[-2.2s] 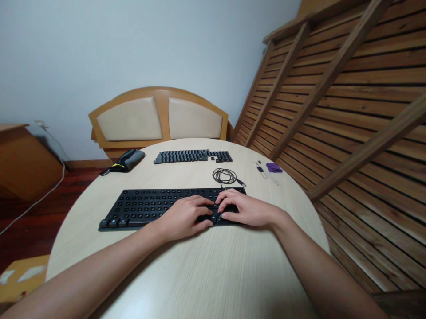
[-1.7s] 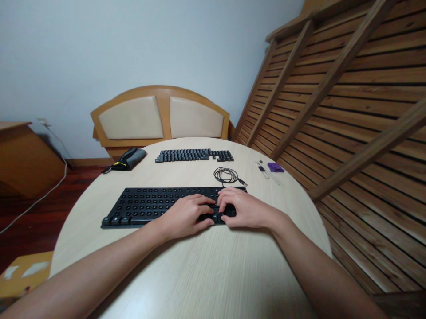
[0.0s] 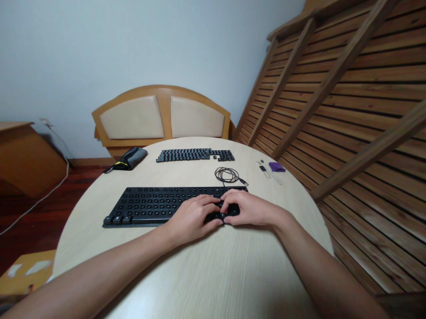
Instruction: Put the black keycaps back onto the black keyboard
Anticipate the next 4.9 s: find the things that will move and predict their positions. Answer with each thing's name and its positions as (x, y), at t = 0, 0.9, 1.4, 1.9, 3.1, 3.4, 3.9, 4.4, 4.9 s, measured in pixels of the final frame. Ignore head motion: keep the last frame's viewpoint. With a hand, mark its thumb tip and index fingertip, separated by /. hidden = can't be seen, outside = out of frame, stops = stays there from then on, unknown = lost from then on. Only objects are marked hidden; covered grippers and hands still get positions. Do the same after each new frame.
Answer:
right hand: (226, 221)/(221, 216) (223, 221)/(225, 218) (227, 220)/(224, 219) (228, 219)/(225, 219) (228, 220)/(226, 220) (228, 220)/(225, 218) (226, 213)/(224, 217) (221, 201)/(221, 206) (225, 173)/(225, 171)

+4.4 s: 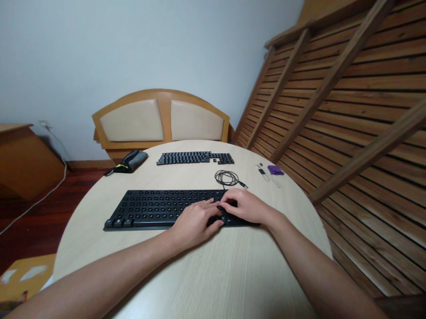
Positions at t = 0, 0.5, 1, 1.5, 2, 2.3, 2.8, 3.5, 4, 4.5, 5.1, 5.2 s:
black keyboard: (180, 208) (180, 208) (180, 208) (180, 208) (180, 208) (180, 209) (173, 207) (165, 210) stops
black keycap: (220, 163) (220, 163) (219, 162) (214, 168) (223, 181) (230, 193) (225, 204) (218, 206) (216, 207) (217, 208) (215, 204) (215, 205)
left hand: (220, 223)/(221, 219) (220, 223)/(220, 219) (221, 223)/(220, 218) (220, 223)/(219, 218) (220, 223)/(219, 218) (219, 224)/(217, 219) (209, 226)/(206, 222) (208, 226)/(209, 199) (214, 220)/(214, 207) (212, 222)/(212, 206) (211, 213)/(213, 202) (211, 212)/(214, 203)
right hand: (222, 204)/(221, 208) (225, 175)/(225, 174) (214, 168)/(220, 160) (215, 170)/(214, 168) (222, 184)/(220, 181) (231, 195)/(226, 193) (226, 208)/(220, 205) (219, 207)/(214, 205) (219, 211)/(214, 209) (218, 209)/(216, 207) (217, 206)/(214, 203) (217, 206)/(215, 204)

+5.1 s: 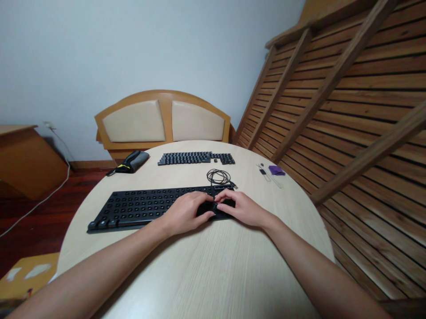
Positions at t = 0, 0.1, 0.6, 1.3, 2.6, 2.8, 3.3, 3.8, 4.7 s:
black keycap: (216, 204) (215, 205) (214, 208) (213, 211) stops
left hand: (211, 213)/(214, 202) (211, 212)/(214, 203) (211, 211)/(213, 208) (209, 218)/(212, 211) (209, 218)/(212, 212) (209, 218)/(211, 212) (210, 218)/(212, 213) (209, 219)/(209, 213) (208, 219)/(204, 215)
right hand: (218, 206)/(214, 203) (217, 206)/(215, 204) (216, 208)/(215, 207) (217, 212)/(216, 212) (217, 216)/(214, 212) stops

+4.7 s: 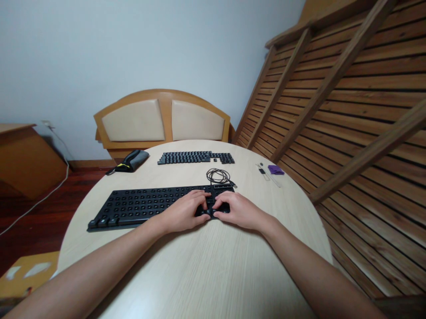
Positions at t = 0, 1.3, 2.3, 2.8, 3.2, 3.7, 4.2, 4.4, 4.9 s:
right hand: (216, 214)/(214, 212) (215, 214)/(215, 213) (215, 213)/(212, 216) (215, 215)/(214, 217) (216, 214)/(213, 213) (224, 191)/(221, 190) (226, 171)/(225, 165) (225, 169)/(223, 160) (225, 168)/(221, 163)

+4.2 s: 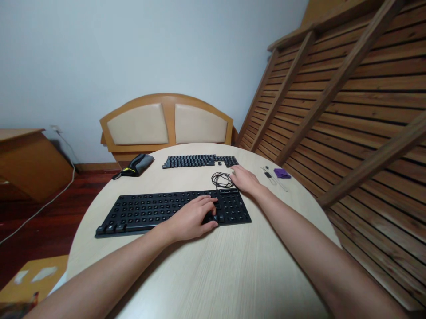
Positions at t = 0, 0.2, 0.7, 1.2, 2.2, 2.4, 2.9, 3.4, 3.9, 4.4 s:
black keycap: (228, 166) (228, 165) (228, 167) (243, 178) (237, 206) (235, 212) (232, 217) (231, 218) stops
right hand: (231, 175)/(230, 168) (230, 173)/(228, 164) (230, 171)/(226, 167) (244, 181)/(240, 180) (234, 208)/(227, 206) (232, 213)/(225, 212) (229, 218)/(225, 218) stops

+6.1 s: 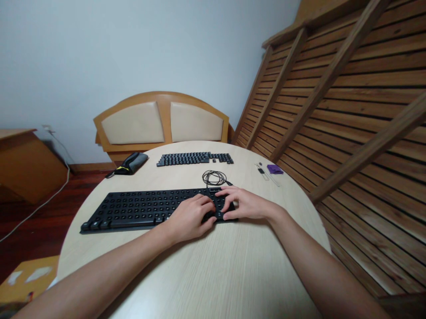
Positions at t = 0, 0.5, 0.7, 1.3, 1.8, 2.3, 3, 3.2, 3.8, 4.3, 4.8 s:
black keycap: hidden hidden hidden hidden hidden hidden (230, 162) (230, 162) (230, 162) (229, 161) (231, 173)
right hand: (224, 220)/(224, 215) (222, 220)/(224, 216) (222, 220)/(224, 216) (223, 218)/(223, 217) (223, 218)/(223, 217) (224, 219)/(223, 218) (224, 206)/(223, 210) (228, 190)/(226, 191) (230, 174)/(231, 168) (227, 168)/(230, 161) (234, 177)/(233, 174)

